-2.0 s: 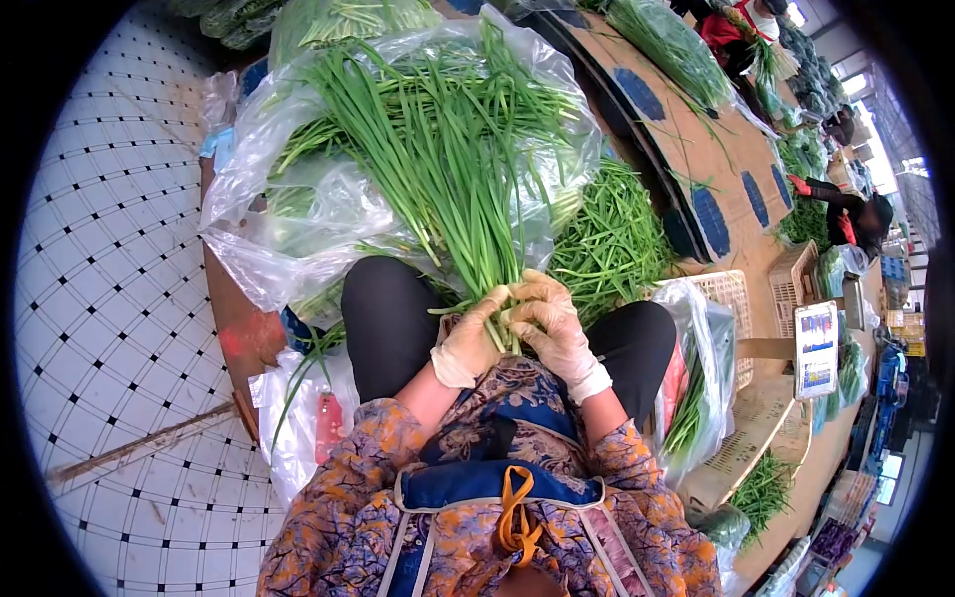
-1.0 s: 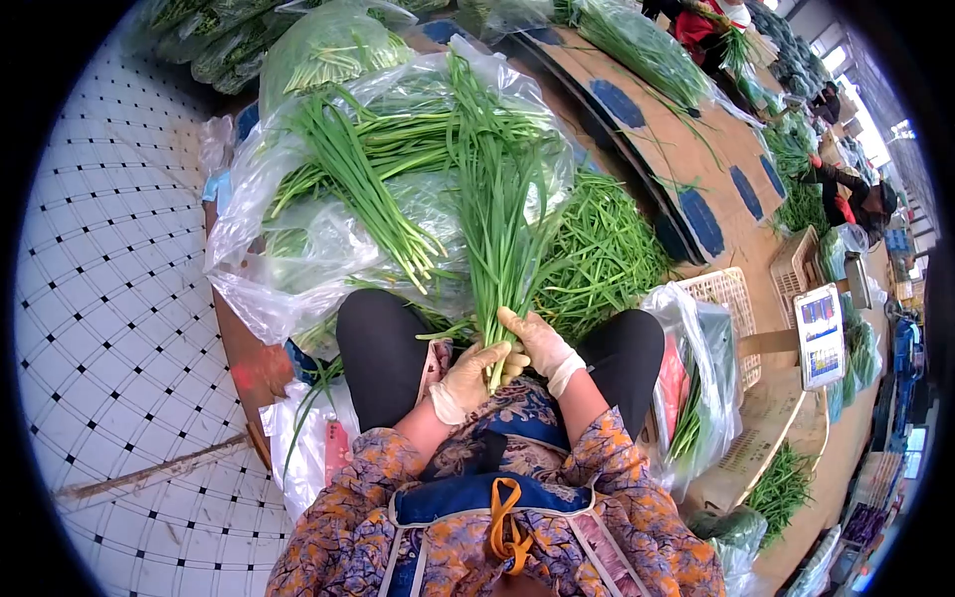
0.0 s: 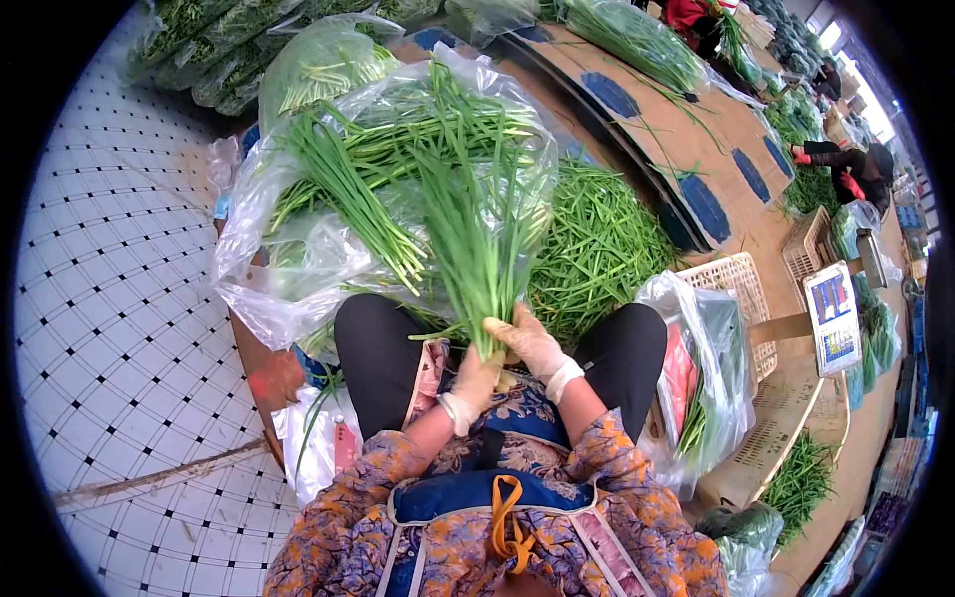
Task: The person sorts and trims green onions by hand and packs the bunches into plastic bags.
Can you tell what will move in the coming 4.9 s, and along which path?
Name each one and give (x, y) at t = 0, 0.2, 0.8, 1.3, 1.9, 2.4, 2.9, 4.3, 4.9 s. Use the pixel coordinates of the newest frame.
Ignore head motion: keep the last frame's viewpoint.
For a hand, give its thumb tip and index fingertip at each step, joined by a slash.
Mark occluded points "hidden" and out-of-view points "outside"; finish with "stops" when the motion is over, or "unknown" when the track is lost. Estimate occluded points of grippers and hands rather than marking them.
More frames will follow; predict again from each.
bunch of green onions: (477, 239) (499, 227) (645, 220) (666, 301) (691, 372) hidden hidden hidden hidden
bunch of green onions: (355, 199) (355, 199) (355, 199) (355, 199) (352, 199) (362, 189) (423, 222) (398, 241) (399, 243)
clear plastic packing bag: (698, 376) (698, 376) (698, 376) (734, 361) (697, 366) stops
left hand: (502, 351)/(501, 341) (520, 362)/(512, 346) (580, 313)/(577, 287) (713, 267)/(711, 271) (432, 251)/(426, 240) (374, 243)/(372, 240) (437, 291)/(456, 292) (447, 304)/(455, 298) (436, 306)/(456, 283)
right hand: (488, 319)/(489, 309) (497, 315)/(495, 303) (638, 325)/(640, 307) (706, 375)/(715, 355) (699, 380)/(705, 371) (399, 265)/(411, 212) (461, 289)/(459, 303) (505, 288)/(495, 263) (497, 274)/(483, 285)

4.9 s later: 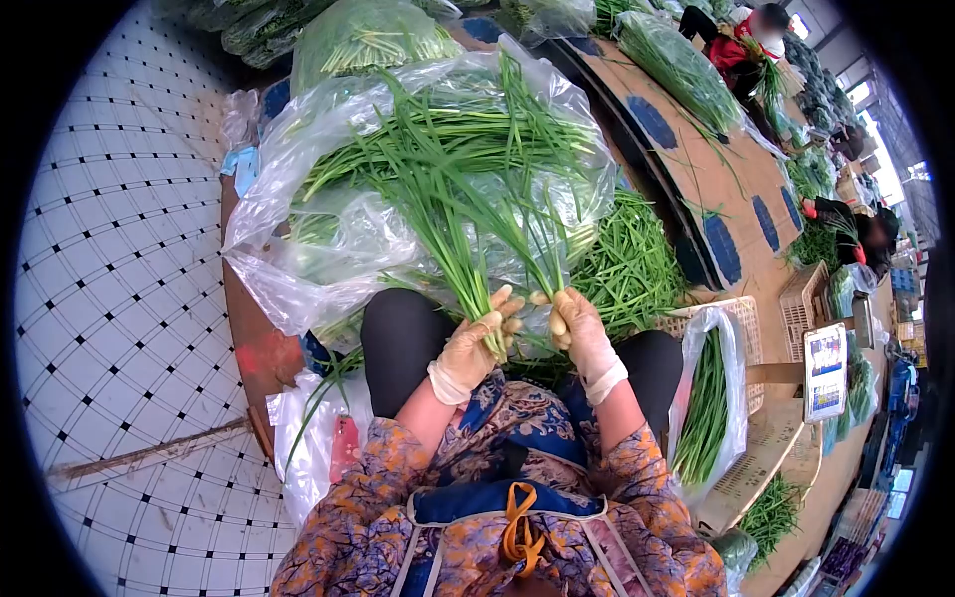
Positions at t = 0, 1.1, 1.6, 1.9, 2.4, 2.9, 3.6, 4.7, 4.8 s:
bunch of green onions: (448, 239) (463, 222) (465, 232) (472, 245) (471, 249) (482, 246) (481, 246) (522, 252) (587, 250)
left hand: (492, 315)/(509, 293) (510, 328)/(508, 317) (515, 340)/(515, 329) (509, 337)/(514, 326) (500, 327)/(511, 319) (507, 341)/(513, 321) (504, 328)/(515, 321) (529, 348)/(532, 349) (556, 365)/(556, 352)
right hand: (559, 293)/(540, 301) (559, 285)/(576, 267) (510, 309)/(507, 295) (517, 311)/(512, 300) (519, 315)/(525, 317) (507, 322)/(515, 325) (548, 325)/(543, 326) (542, 322)/(550, 294) (519, 332)/(545, 288)

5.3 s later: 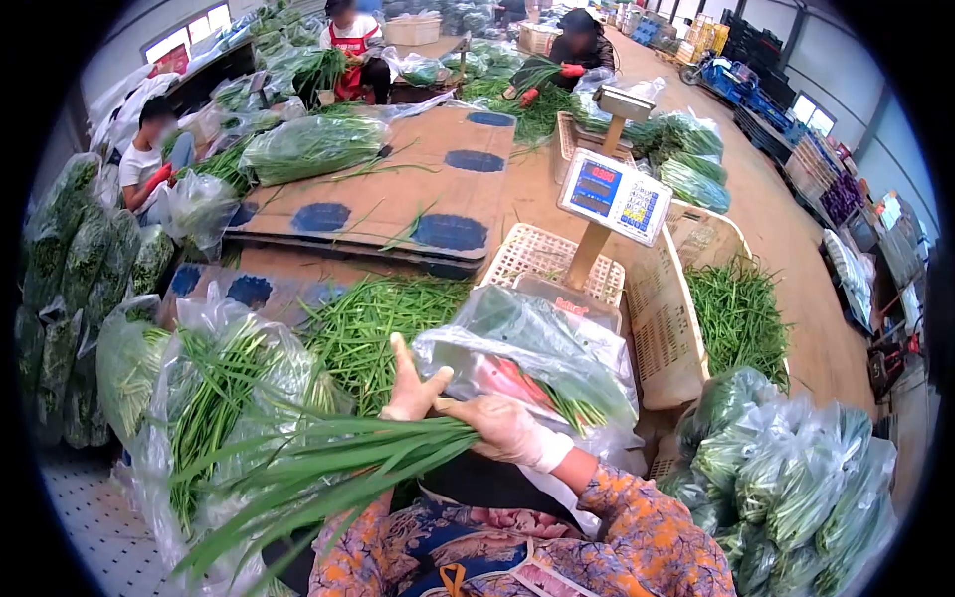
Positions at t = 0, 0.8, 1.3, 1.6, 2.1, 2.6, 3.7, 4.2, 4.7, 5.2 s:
bunch of green onions: (216, 396) (216, 396) (216, 396) (216, 396) (222, 420) (221, 420) (213, 426) (253, 463) (268, 468) (266, 464)
left hand: (435, 366)/(401, 336) (284, 427)/(281, 417) (228, 449)/(229, 441) (224, 441)/(226, 433) (225, 437)/(230, 430) (229, 435)/(239, 428) (277, 494)/(276, 488) (313, 500)/(318, 486) (326, 503)/(325, 490) (331, 505)/(330, 493)
right hand: (467, 438)/(442, 405) (354, 379)/(345, 356) (254, 267)/(258, 277) (294, 285)/(282, 277) (252, 341)/(216, 329) (259, 373)/(235, 345) (236, 419)/(240, 402) (325, 501)/(327, 486) (313, 491)/(319, 482) (322, 494)/(327, 490)

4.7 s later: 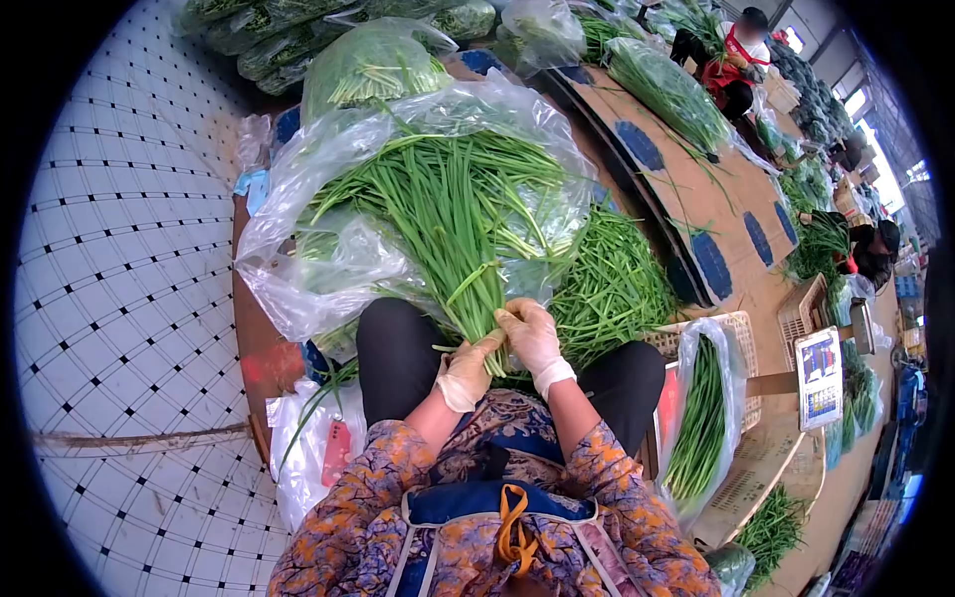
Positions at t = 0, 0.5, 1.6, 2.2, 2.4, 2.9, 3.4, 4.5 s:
bunch of green onions: (455, 254) (461, 250) (465, 249) (478, 258) (476, 262) (471, 259) stops
right hand: (498, 315)/(505, 314) (513, 327)/(515, 328) (548, 309)/(549, 313) (511, 346)/(514, 344) (542, 331)/(540, 333) (528, 328)/(526, 335) (527, 295)/(530, 300) (538, 338)/(540, 330)

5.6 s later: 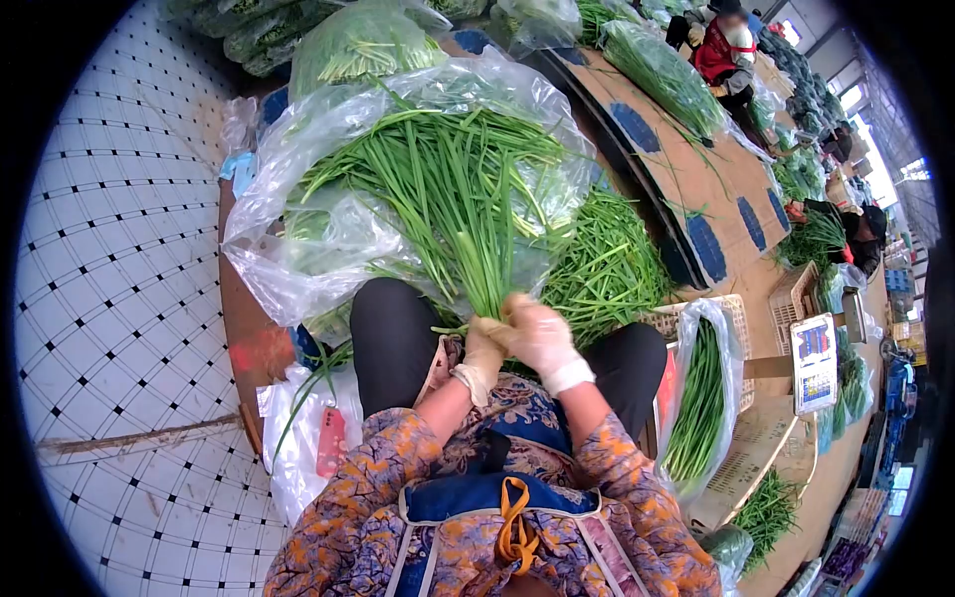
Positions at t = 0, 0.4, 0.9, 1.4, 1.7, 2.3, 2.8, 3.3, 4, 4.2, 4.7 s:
bunch of green onions: (475, 246) (470, 239) (474, 241) (485, 235) (492, 249) (549, 238) (491, 260) (469, 262) stops
left hand: (503, 320)/(504, 314) (489, 317)/(505, 318) (507, 329)/(504, 323) (494, 319)/(504, 314) (493, 319)/(513, 317) (528, 338)/(518, 307) (495, 327)/(524, 339) (486, 321)/(517, 326) (488, 322)/(508, 328) (491, 321)/(510, 326) (491, 329)/(501, 326)
right hand: (492, 320)/(512, 309) (507, 329)/(511, 329) (496, 298)/(513, 301) (471, 316)/(493, 308) (509, 326)/(511, 325) (506, 302)/(509, 284) (510, 317)/(504, 318) (517, 299)/(514, 301) (502, 293)/(513, 304) (500, 303)/(509, 311) (540, 304)/(539, 302)

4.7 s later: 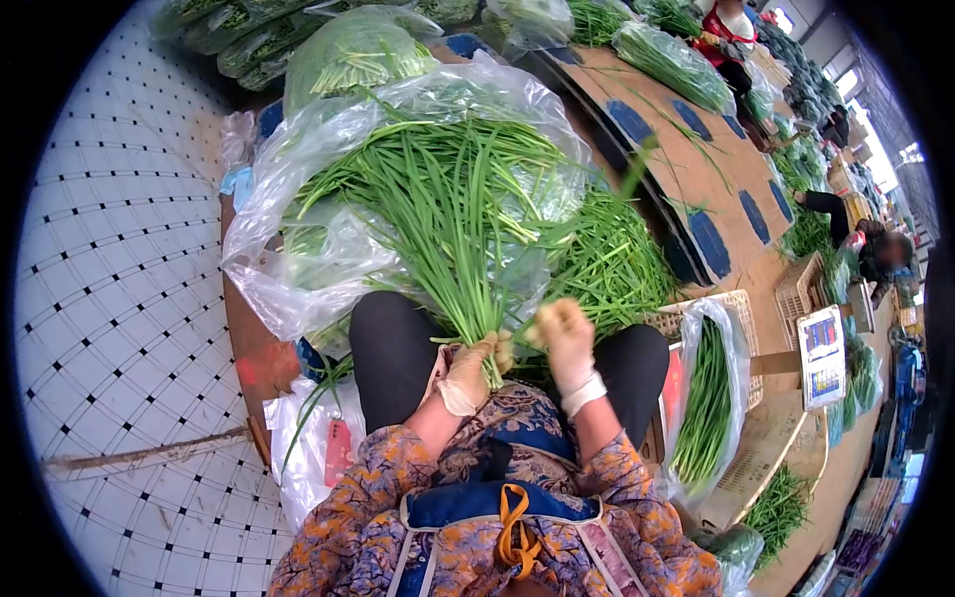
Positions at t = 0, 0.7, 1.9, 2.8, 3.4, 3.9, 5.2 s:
bunch of green onions: (460, 269) (486, 277) (510, 268) (661, 330) (716, 404) (720, 414) (720, 414)
clear plastic packing bag: (707, 394) (707, 394) (707, 394) (707, 394) (733, 390) (725, 392) (725, 392)
left hand: (490, 338)/(501, 334) (514, 350)/(521, 349) (507, 352)/(515, 344) (696, 329)/(701, 276) (730, 333)/(733, 288) (493, 298)/(489, 273) (478, 303)/(481, 296)
right hand: (537, 312)/(537, 309) (513, 329)/(507, 313) (692, 229)/(678, 232) (689, 392)/(716, 356) (702, 426)/(732, 415) (581, 331)/(592, 297) (710, 456)/(704, 459)

